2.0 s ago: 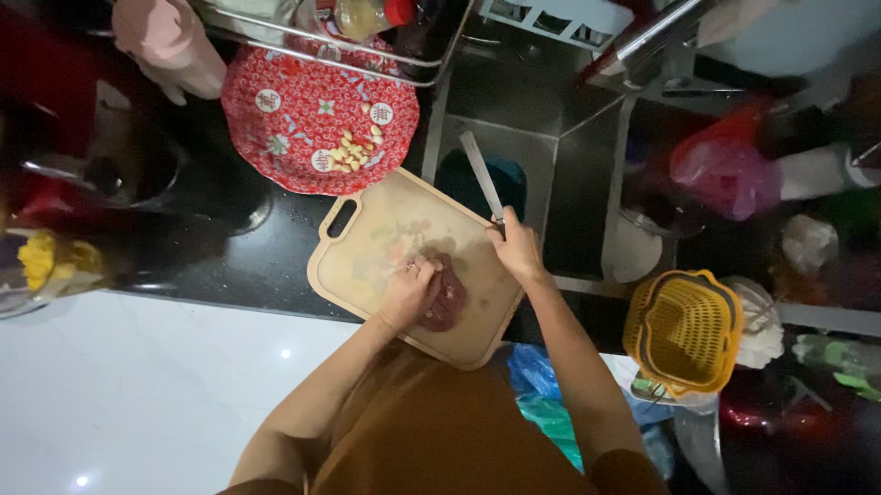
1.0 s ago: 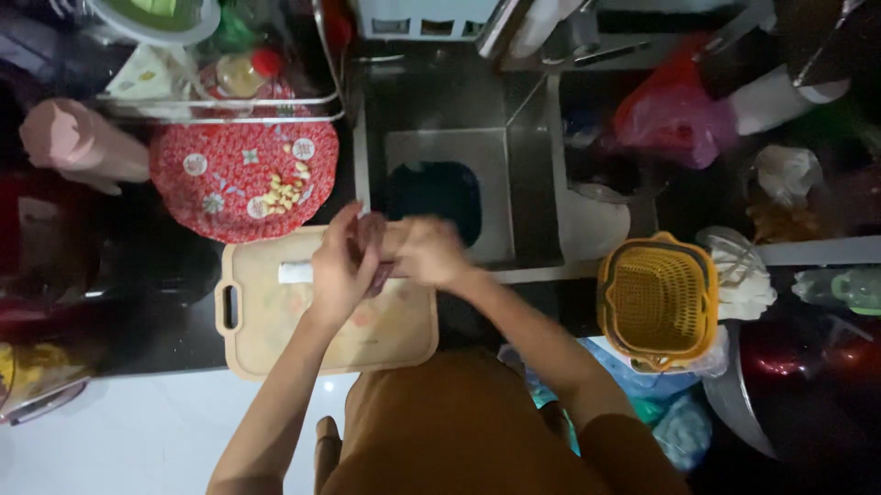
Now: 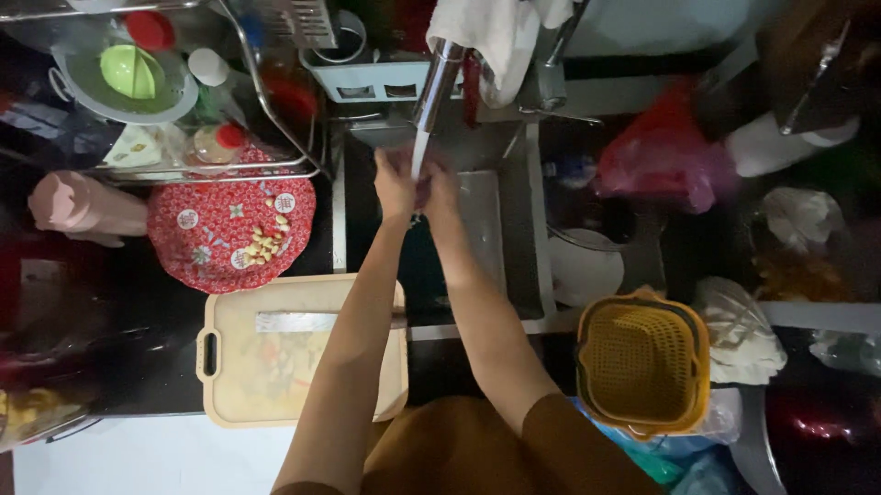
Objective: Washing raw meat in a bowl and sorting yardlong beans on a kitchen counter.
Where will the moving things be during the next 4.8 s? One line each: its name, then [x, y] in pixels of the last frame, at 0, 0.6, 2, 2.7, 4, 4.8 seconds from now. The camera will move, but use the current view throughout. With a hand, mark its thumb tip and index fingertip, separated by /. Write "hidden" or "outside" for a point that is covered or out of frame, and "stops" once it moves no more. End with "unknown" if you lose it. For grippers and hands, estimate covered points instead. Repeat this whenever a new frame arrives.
darker piece of raw meat: [420, 186] [404, 165] [405, 214] [407, 215] stops
teal plastic bowl: [421, 264] [421, 264] [434, 259] [463, 218] [458, 199] [458, 199]
left hand: [404, 154]/[398, 149] [409, 169]/[393, 167] [402, 218]/[394, 213] [405, 222]/[398, 211] [403, 254]/[394, 254] [387, 284]/[383, 280]
right hand: [428, 151]/[419, 146] [414, 159]/[411, 164] [453, 244]/[458, 250] [476, 209]/[473, 190] [421, 259]/[412, 258] [375, 287]/[368, 276]

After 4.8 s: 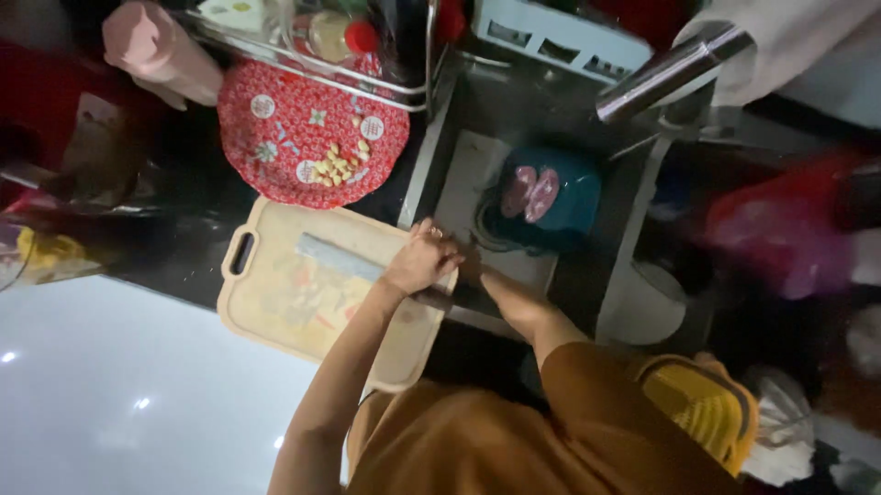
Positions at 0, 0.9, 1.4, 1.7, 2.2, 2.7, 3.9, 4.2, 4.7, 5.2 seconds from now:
teal plastic bowl: [545, 199] [545, 199] [545, 199] [545, 199] [545, 199] [545, 199] [545, 199] [545, 199] [545, 199] [570, 197]
left hand: [460, 261]/[455, 254] [457, 282]/[448, 272] [451, 271]/[446, 263] [456, 262]/[452, 257] [476, 263]/[474, 254] [466, 246]/[451, 244] [467, 249]/[452, 248] [464, 259]/[459, 252] [472, 245]/[476, 231] [513, 246]/[522, 214]
right hand: [434, 252]/[429, 237] [439, 265]/[430, 253] [499, 295]/[495, 291] [500, 289]/[500, 286] [518, 248]/[519, 250] [652, 290]/[644, 301] [699, 443]/[692, 450] [684, 426]/[681, 432] [721, 450]/[717, 452] [709, 455]/[710, 453]

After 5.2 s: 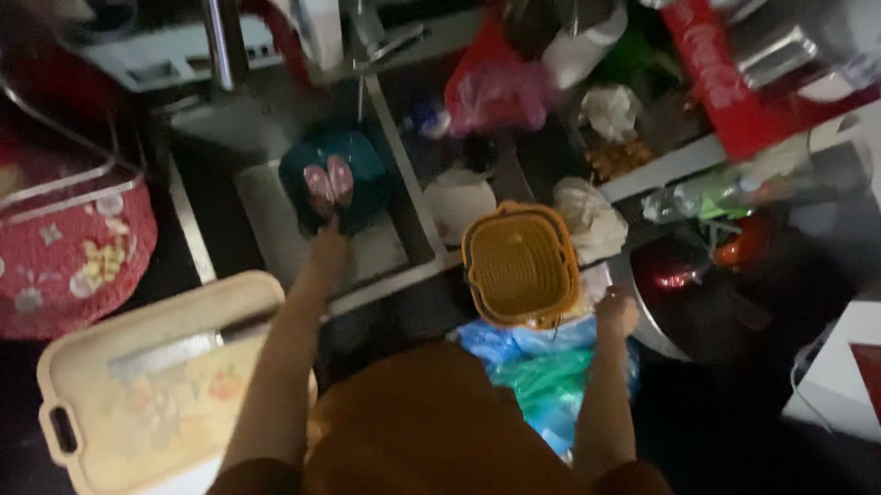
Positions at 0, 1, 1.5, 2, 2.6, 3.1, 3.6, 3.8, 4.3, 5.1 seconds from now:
teal plastic bowl: [336, 179] [337, 207] [329, 194] [296, 202] [312, 187] stops
clear plastic salt jar: [584, 48] [584, 48] [565, 56] [544, 119] [492, 149] [485, 145] [472, 153] [479, 157] [485, 153] [393, 189]
white round jar lid: hidden hidden hidden [577, 104] [538, 135] [530, 132] [521, 146] [526, 154] [533, 148] [423, 170]
chrome faucet lever: [395, 45] [395, 45] [395, 45] [395, 45] [395, 54] [369, 41] stops
left hand: [352, 248]/[341, 217] [344, 265]/[333, 261] [354, 252]/[348, 246] [339, 233]/[334, 236] [418, 82]/[418, 73] [310, 137]/[313, 143] [310, 114]/[308, 136] [392, 110]/[396, 91] [347, 172]/[342, 167] [412, 240]/[380, 177]
right hand: [608, 296]/[608, 294] [570, 37]/[595, 24] [568, 44]/[635, 3] [546, 124]/[602, 76] [511, 165]/[557, 100] [504, 163]/[542, 99] [495, 175]/[529, 109] [496, 181]/[539, 118] [500, 179]/[542, 113] [408, 199]/[426, 136]

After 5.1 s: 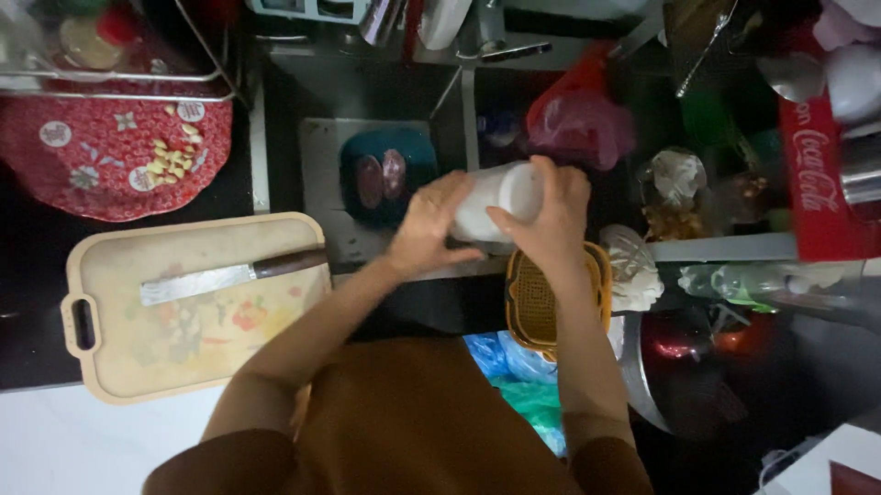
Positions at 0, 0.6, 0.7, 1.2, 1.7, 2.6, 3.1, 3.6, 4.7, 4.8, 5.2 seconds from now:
clear plastic salt jar: [489, 203] [429, 291] [426, 306] [408, 240] [354, 181] [334, 152] [323, 148] [331, 149] [506, 207] [555, 180] [583, 165]
white round jar lid: [522, 193] [480, 258] [480, 269] [622, 219] [600, 244] [605, 254] [599, 248] [581, 246] [527, 204] [558, 182] [600, 161]
left hand: [484, 256]/[473, 186] [419, 307]/[446, 211] [405, 312]/[452, 223] [419, 269]/[386, 193] [345, 186]/[334, 131] [328, 176]/[323, 114] [321, 172]/[307, 108] [330, 167]/[321, 105] [478, 267]/[502, 178] [508, 230]/[524, 153] [526, 222]/[540, 159]
right hand: [496, 216]/[537, 161] [488, 308]/[443, 237] [500, 327]/[444, 265] [601, 281]/[624, 181] [588, 279]/[613, 204] [595, 299]/[608, 221] [590, 293]/[606, 214] [569, 283]/[588, 212] [505, 258]/[517, 185] [536, 201]/[567, 156] [583, 159]/[615, 138]

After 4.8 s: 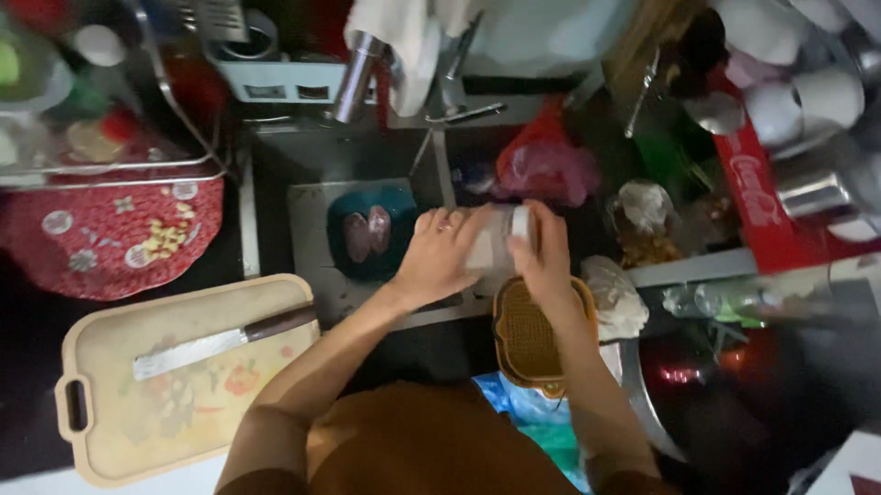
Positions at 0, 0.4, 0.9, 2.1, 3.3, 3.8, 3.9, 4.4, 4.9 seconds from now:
darker piece of raw meat: [357, 237] [357, 237] [357, 237] [357, 237] [367, 216] [294, 365] [286, 365] [320, 310] [348, 292]
lighter pink piece of raw meat: [379, 228] [379, 228] [379, 228] [379, 228] [392, 207] [265, 336] [258, 339] [305, 272] [339, 253]
teal plastic bowl: [373, 232] [373, 232] [373, 232] [332, 240] [380, 228] [275, 318] [263, 323] [283, 297] [320, 262]
clear plastic salt jar: [493, 241] [520, 225] [608, 164] [614, 145] stops
white round jar lid: [522, 231] [558, 209] [643, 149] hidden [650, 132] stops
left hand: [482, 280]/[486, 209] [500, 270]/[504, 212] [388, 279]/[383, 245] [355, 318]/[345, 299] [359, 271]/[356, 260] [229, 371]/[230, 340] [212, 378]/[210, 346] [234, 349]/[219, 323] [279, 309]/[267, 278]
right hand: [502, 251]/[526, 208] [546, 207]/[573, 186] [625, 141]/[677, 137] [354, 183]/[353, 177] [450, 122]/[454, 113] [327, 200]/[333, 210] [299, 189]/[304, 201] [409, 146]/[412, 145] [412, 194]/[405, 187]

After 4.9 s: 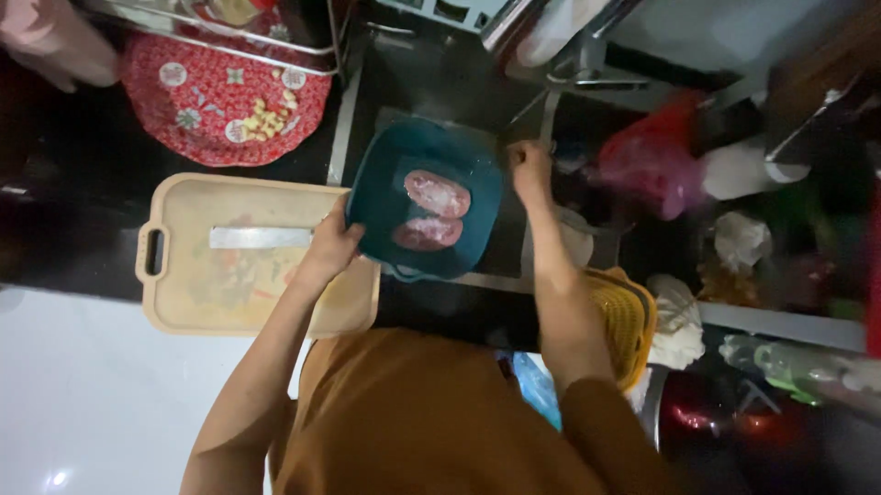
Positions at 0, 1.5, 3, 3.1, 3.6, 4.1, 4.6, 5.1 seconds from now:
darker piece of raw meat: [427, 234] hidden [415, 229] [405, 217] hidden hidden hidden hidden
lighter pink piece of raw meat: [438, 194] [442, 186] [403, 193] [404, 192] [408, 203] [427, 206] [393, 191] [410, 193]
teal plastic bowl: [425, 199] [448, 178] [403, 213] [402, 212] [404, 210] [401, 209] [401, 208] [388, 200]
left hand: [361, 227]/[357, 193] [394, 206]/[383, 181] [355, 228]/[352, 203] [355, 227]/[354, 203] [355, 226]/[351, 206] [356, 221]/[349, 203] [357, 220]/[352, 202] [348, 220]/[346, 205]
right hand: [518, 157]/[513, 148] [434, 195]/[438, 167] [416, 212]/[419, 208] [406, 202]/[416, 188] [403, 186]/[410, 173] [405, 225]/[410, 223] [382, 221]/[381, 180] [398, 228]/[395, 196]

